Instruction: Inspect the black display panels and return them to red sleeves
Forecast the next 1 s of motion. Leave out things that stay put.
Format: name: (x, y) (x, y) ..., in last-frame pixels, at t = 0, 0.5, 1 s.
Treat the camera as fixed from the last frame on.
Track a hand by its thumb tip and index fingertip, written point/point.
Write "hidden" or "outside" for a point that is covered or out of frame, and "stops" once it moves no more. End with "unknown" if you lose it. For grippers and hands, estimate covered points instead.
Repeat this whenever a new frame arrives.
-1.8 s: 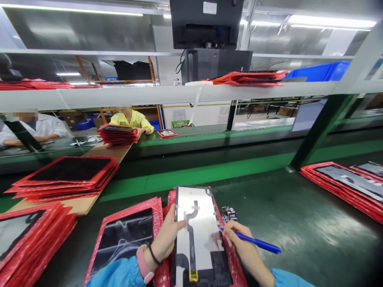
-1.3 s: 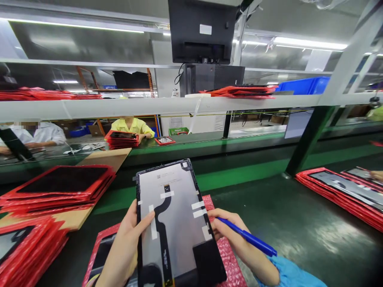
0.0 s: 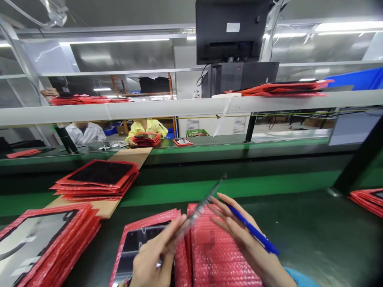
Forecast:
black display panel with clear film: (194, 217) (198, 236) (211, 222)
left hand: (182, 235)/(183, 227) (205, 286)/(219, 285) (166, 216)/(164, 223)

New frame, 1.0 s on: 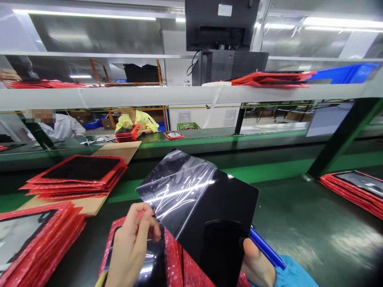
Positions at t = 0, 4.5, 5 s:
blue pen: hidden (273, 233) (252, 221)
black display panel with clear film: (200, 211) (203, 245) (204, 240)

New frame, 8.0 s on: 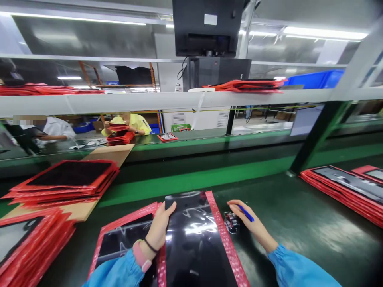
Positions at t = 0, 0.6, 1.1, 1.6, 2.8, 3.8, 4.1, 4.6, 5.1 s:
blue pen: (245, 213) (252, 221) (243, 235) (235, 250) (245, 256) (237, 263) (242, 246) (273, 263) (238, 240)
black display panel with clear film: (194, 243) (203, 242) (199, 237) (197, 239) (123, 261) (126, 242) stops
black display panel with clear film: hidden hidden hidden hidden (196, 245) (196, 249) (200, 247) (193, 237) (162, 229)
red bubble-wrap sleeve: (200, 239) (200, 239) (199, 235) (197, 236) (124, 257) (126, 240) stops
left hand: (177, 200)/(178, 200) (183, 202)/(180, 196) (181, 226)/(179, 220) (181, 216)/(180, 218) (107, 255)/(108, 234) (182, 237)/(184, 222) (185, 218)/(186, 218) (182, 217)/(178, 200) (144, 209)/(138, 192)

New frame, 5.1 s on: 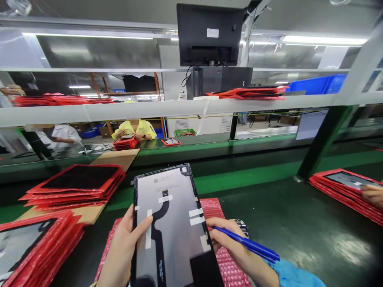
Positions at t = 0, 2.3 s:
blue pen: (247, 243) (236, 240)
black display panel with clear film: (172, 231) (163, 216)
left hand: (154, 211)/(147, 195) (119, 218)/(120, 217)
right hand: (211, 227)/(202, 225) (208, 223)/(196, 208)

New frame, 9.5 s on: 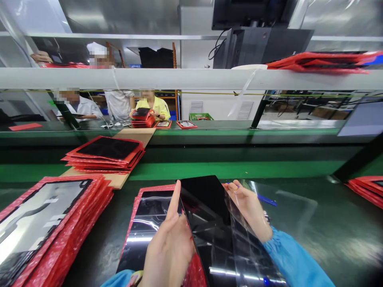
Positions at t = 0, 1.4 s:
left hand: (179, 207)/(177, 186) (204, 203)/(191, 183)

